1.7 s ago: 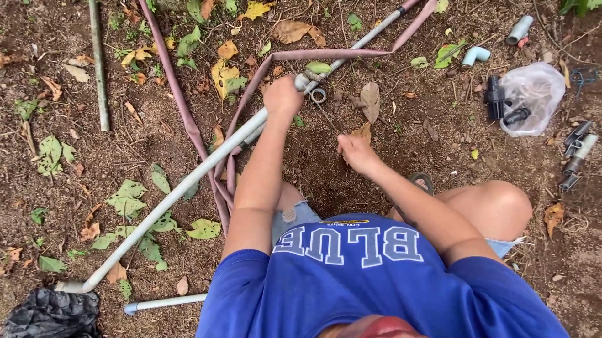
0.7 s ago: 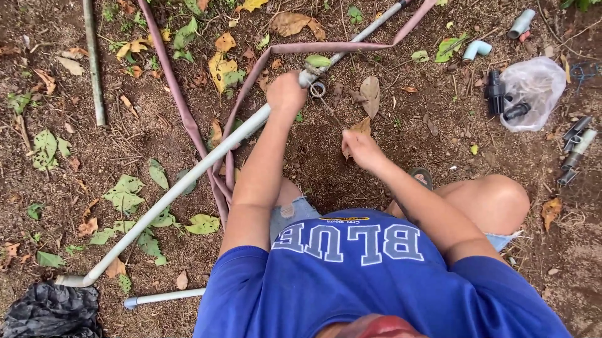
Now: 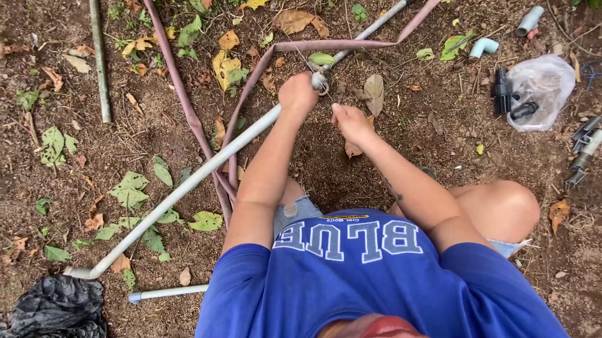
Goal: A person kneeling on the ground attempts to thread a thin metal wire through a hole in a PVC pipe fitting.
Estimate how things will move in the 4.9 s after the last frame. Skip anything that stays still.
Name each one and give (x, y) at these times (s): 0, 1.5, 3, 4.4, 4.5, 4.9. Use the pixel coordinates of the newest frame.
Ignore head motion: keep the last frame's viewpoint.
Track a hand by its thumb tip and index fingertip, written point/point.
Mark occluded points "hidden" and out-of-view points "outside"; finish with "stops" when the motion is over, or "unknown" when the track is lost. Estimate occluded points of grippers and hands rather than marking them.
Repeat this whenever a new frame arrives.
long gray PVC pipe with elbow fitting: (198, 176) (191, 177) (205, 164) (191, 173) stops
thin wire-like metal blade: (315, 75) (321, 99) (320, 85) (319, 94) (326, 110) (320, 103)
left hand: (317, 94)/(312, 86) (306, 86)/(301, 79) (305, 85)/(307, 81) (299, 86)/(300, 81) stops
right hand: (335, 105)/(332, 125) (341, 126)/(336, 145) (335, 106)/(335, 127) (337, 118)/(336, 139) (343, 129)/(341, 149) (338, 125)/(336, 147)

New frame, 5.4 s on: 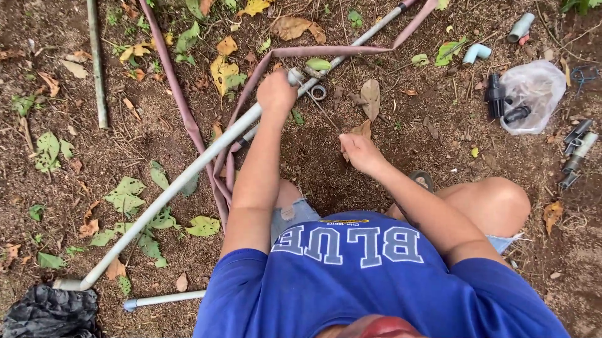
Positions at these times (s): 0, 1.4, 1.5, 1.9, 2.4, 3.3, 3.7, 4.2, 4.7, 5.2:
long gray PVC pipe with elbow fitting: (185, 178) (188, 179) (195, 179) (191, 178) (193, 181) (186, 178) (187, 174) (190, 169) (194, 167) (195, 166)
thin wire-like metal blade: (324, 113) (322, 112) (317, 90) (323, 103) (318, 89) (317, 103) (315, 104) (315, 102) (324, 105) (323, 108)
left hand: (296, 92)/(290, 83) (300, 94)/(295, 85) (311, 100)/(307, 91) (306, 92)/(300, 87) (308, 98)/(304, 90) (295, 91)/(293, 82) (292, 86)/(293, 82) (289, 84)/(290, 80) stops
right hand: (340, 132)/(340, 153) (340, 130)/(339, 151) (338, 119)/(336, 140) (340, 126)/(339, 144) (333, 112)/(330, 131) (337, 124)/(333, 144) (334, 126)/(334, 148) (336, 125)/(336, 146) (343, 129)/(345, 149) (339, 126)/(342, 147)

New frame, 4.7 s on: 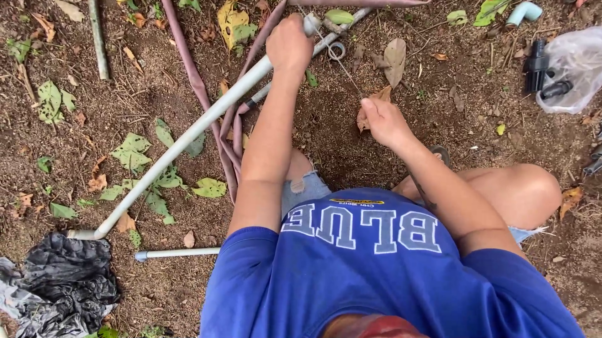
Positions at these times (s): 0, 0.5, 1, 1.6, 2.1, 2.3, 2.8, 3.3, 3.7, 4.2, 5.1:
thin wire-like metal blade: (342, 67) (341, 70) (341, 54) (335, 37) (338, 41) (340, 73) (342, 65) (338, 54) (336, 52) (339, 58) (335, 38)
left hand: (300, 37)/(304, 32) (301, 42)/(307, 30) (314, 46)/(318, 36) (324, 46)/(325, 42) (318, 43)/(321, 37) (307, 43)/(308, 34) (310, 45)/(312, 39) (318, 48)/(320, 44) (318, 46)/(319, 37) (308, 40)/(310, 37) (323, 45)/(324, 42)
right hand: (361, 97)/(361, 118) (358, 92)/(358, 117) (354, 81)/(352, 105) (345, 58)/(344, 83) (351, 69)/(348, 93) (356, 93)/(356, 118) (357, 93)/(354, 115) (352, 80)/(351, 104) (351, 78)/(347, 101) (354, 87)/(353, 105) (354, 78)/(353, 102)

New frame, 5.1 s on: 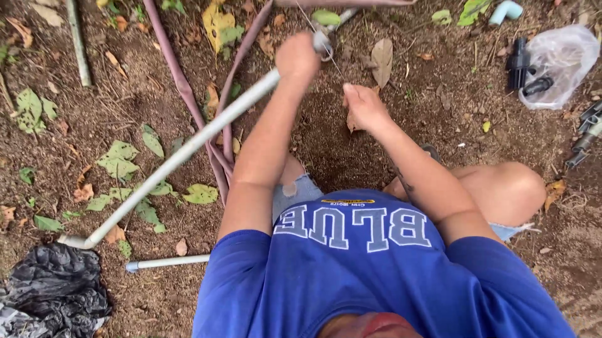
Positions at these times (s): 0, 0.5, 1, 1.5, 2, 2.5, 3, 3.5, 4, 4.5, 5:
long gray PVC pipe with elbow fitting: (196, 144) (196, 151) (191, 151) (184, 152) (187, 153) (186, 148) (178, 152) (182, 149) (183, 152) (181, 147) (188, 147)
thin wire-like metal blade: (325, 47) (321, 50) (321, 46) (316, 53) (326, 69) (328, 68) (324, 77) (324, 74) (320, 64) (324, 65) (325, 60)
left hand: (312, 53)/(314, 51) (315, 62)/(315, 53) (316, 62)/(312, 53) (311, 60)/(302, 50) (310, 57)/(304, 49) (306, 58)/(302, 47) (298, 51)/(297, 46) (302, 49)/(296, 43) (306, 56)/(300, 50) (300, 53)/(292, 43) (311, 57)/(304, 45)
right hand: (345, 85)/(344, 109) (343, 83)/(340, 106) (341, 81)/(336, 106) (340, 88)/(337, 110) (348, 104)/(344, 121) (347, 98)/(344, 120) (343, 101)/(341, 122) (344, 102)/(340, 122) (344, 92)/(341, 115) (349, 95)/(345, 118) (346, 90)/(342, 114)

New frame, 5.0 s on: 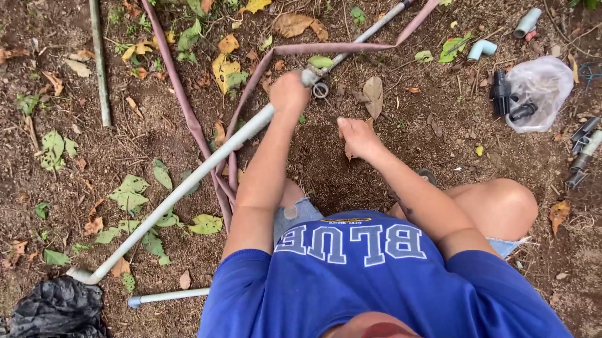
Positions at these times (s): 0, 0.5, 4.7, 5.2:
right hand: (341, 119)/(339, 140) (339, 120)/(337, 137) (330, 104)/(329, 123) (335, 118)/(337, 138)

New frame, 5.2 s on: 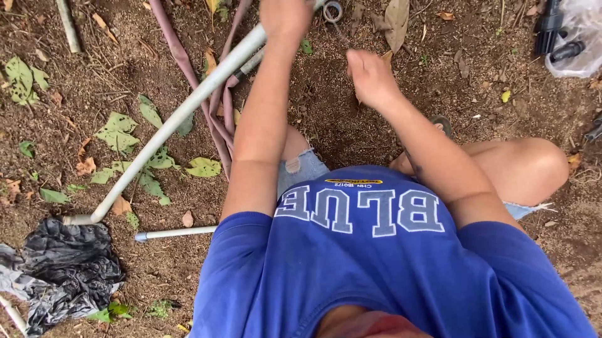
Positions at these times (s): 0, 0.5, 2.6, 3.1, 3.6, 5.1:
thin wire-like metal blade: (335, 26) (337, 36) (331, 31) (333, 29) (333, 38) (335, 47)
right hand: (350, 51)/(349, 77) (354, 63)/(353, 88) (349, 57)/(341, 68) (348, 53)/(340, 67) (349, 65)/(344, 82) (358, 81)/(350, 104)

